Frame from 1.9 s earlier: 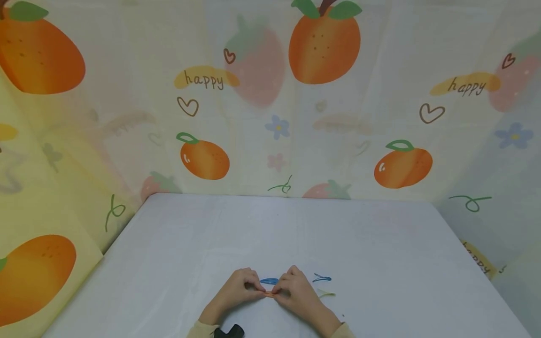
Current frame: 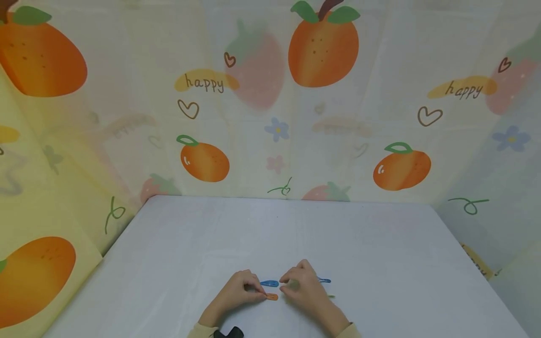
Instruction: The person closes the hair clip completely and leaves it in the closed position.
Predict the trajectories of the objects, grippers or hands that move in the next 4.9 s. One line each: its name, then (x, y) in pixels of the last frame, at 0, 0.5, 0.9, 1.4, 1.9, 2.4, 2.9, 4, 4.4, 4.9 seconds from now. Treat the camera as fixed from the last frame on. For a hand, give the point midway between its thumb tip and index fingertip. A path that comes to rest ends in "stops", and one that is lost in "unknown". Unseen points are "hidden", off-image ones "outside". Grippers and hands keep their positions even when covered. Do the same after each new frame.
right hand: (275, 283) (284, 278) (291, 273) (294, 274) (295, 275) (295, 276) (295, 277) stops

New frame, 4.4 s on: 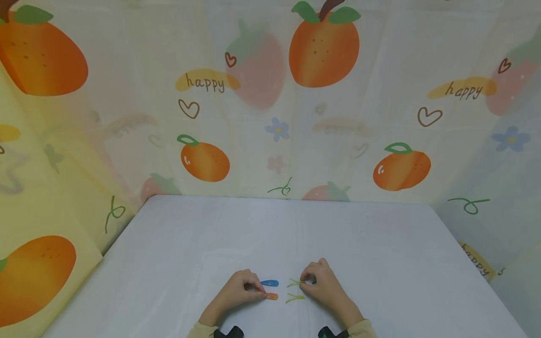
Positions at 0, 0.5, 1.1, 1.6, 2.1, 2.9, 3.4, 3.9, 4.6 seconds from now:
left hand: (260, 292) (260, 292) (260, 291) (261, 291) (260, 290) (260, 288) (260, 285) (265, 278) (285, 280)

